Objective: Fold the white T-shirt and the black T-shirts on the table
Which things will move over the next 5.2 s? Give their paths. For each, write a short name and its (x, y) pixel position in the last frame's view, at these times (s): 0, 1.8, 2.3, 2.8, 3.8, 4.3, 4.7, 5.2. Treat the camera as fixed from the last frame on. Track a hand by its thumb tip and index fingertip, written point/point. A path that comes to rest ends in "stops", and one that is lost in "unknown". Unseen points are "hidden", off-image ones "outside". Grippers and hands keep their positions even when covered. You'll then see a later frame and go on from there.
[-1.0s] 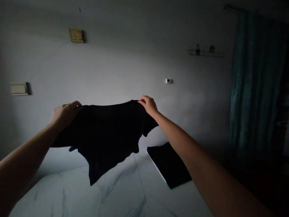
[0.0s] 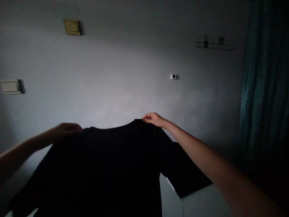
black short-sleeved T-shirt: (106, 184) (122, 211) outside outside outside outside outside outside
left hand: (81, 131)/(78, 134) outside unknown
right hand: (142, 121)/(141, 122) (149, 167)/(149, 165) outside outside outside outside unknown

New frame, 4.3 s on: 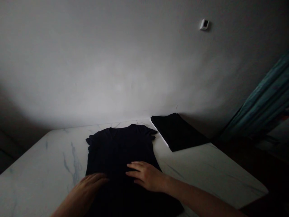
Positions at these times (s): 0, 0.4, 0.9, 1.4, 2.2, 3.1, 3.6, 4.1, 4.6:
black short-sleeved T-shirt: (123, 168) (123, 169) (121, 166) (122, 158) (122, 152) (122, 164) (121, 172) (121, 170) (121, 166)
left hand: (93, 191)/(105, 183) (109, 171)/(114, 160) (111, 157)/(112, 148) (113, 137)/(113, 131) (106, 129)/(107, 129) (113, 144)/(111, 138) (109, 160)/(110, 151) (92, 207)/(97, 185) unknown

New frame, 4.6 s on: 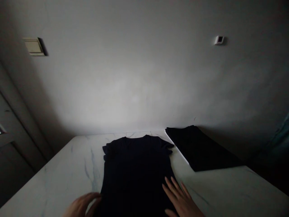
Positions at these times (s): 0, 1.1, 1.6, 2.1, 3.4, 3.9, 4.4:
black short-sleeved T-shirt: (137, 178) (138, 169) (140, 172) (140, 173) (143, 178) (146, 180) (145, 178)
right hand: (166, 208)/(159, 187) (114, 146)/(115, 141) (114, 146)/(115, 141) (113, 146)/(115, 141) (132, 140)/(126, 142) (139, 142)/(134, 144) (139, 143)/(135, 147)

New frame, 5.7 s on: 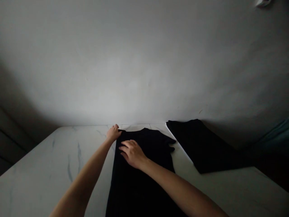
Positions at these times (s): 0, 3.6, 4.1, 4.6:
black short-sleeved T-shirt: (141, 174) (141, 165) (139, 158) (139, 160)
left hand: (120, 132)/(119, 128) (133, 155)/(135, 150) unknown

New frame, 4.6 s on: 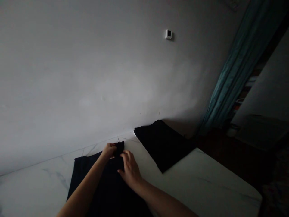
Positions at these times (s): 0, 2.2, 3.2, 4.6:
black short-sleeved T-shirt: (102, 190) (99, 197) outside (99, 215)
right hand: (120, 171)/(119, 157) outside outside (99, 196)/(96, 174)

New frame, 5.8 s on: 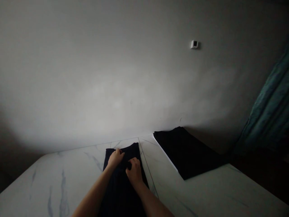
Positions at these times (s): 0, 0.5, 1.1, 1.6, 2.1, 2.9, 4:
black short-sleeved T-shirt: (123, 188) (121, 189) (120, 183) (118, 179) (119, 180) (125, 188) (128, 202)
left hand: (122, 154)/(122, 154) (123, 152)/(121, 152) (134, 151)/(138, 147) (138, 141)/(135, 142) (137, 142)/(136, 142) (105, 148)/(105, 148) outside/(122, 207)
right hand: (130, 168)/(126, 165) (127, 165)/(126, 163) (135, 164)/(132, 157) (134, 167)/(131, 161) (133, 166)/(130, 161) (139, 152)/(135, 148) outside/(133, 201)

